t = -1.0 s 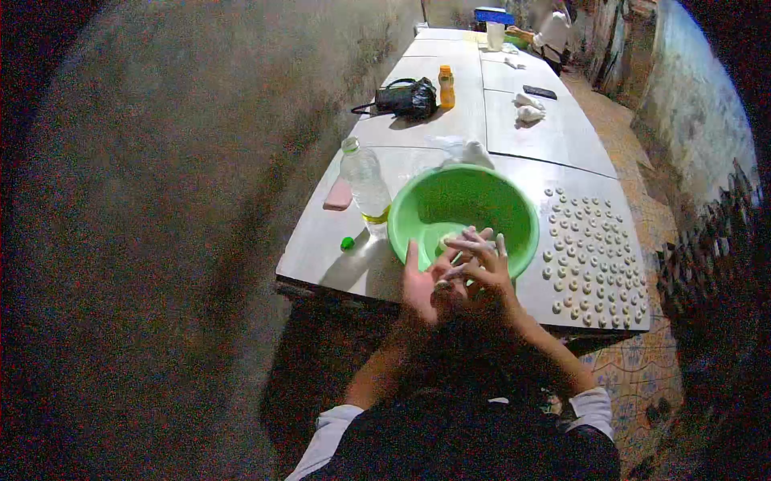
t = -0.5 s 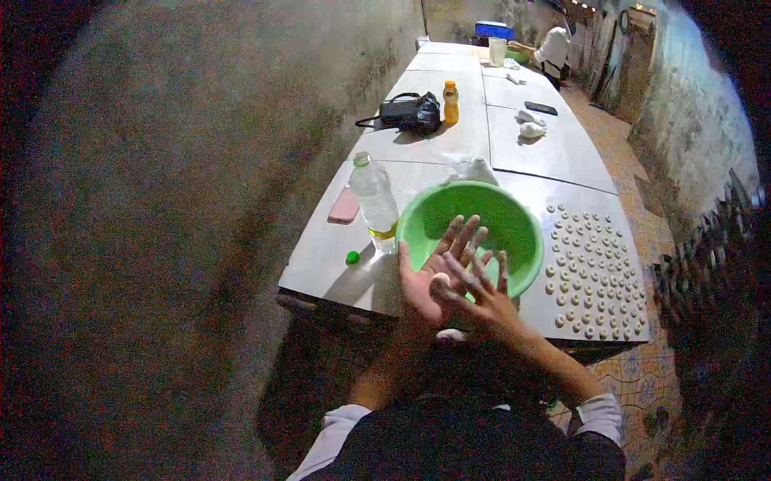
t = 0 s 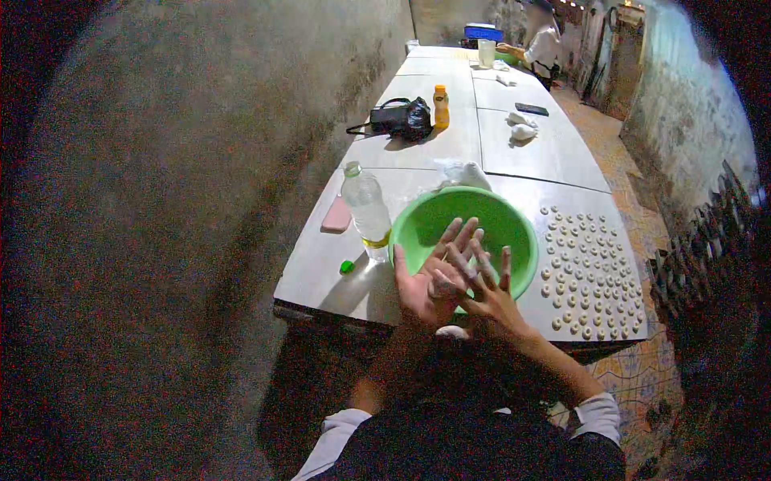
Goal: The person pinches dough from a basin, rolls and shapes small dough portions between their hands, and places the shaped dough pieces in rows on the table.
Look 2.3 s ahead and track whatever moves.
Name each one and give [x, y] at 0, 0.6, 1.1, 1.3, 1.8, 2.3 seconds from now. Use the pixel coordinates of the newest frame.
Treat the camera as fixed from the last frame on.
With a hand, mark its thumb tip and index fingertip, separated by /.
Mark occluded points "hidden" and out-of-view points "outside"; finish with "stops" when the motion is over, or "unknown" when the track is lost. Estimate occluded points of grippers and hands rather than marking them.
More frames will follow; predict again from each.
small white dough piece: [437, 286] [432, 282] [438, 281] [427, 272] [421, 257] [424, 247]
left hand: [394, 235]/[460, 217] [389, 234]/[454, 214] [408, 226]/[462, 223] [406, 228]/[456, 227] [407, 213]/[455, 220] [408, 209]/[454, 213]
right hand: [444, 323]/[441, 271] [444, 305]/[443, 264] [445, 272]/[448, 252] [442, 292]/[427, 267] [426, 282]/[420, 244] [425, 251]/[429, 242]

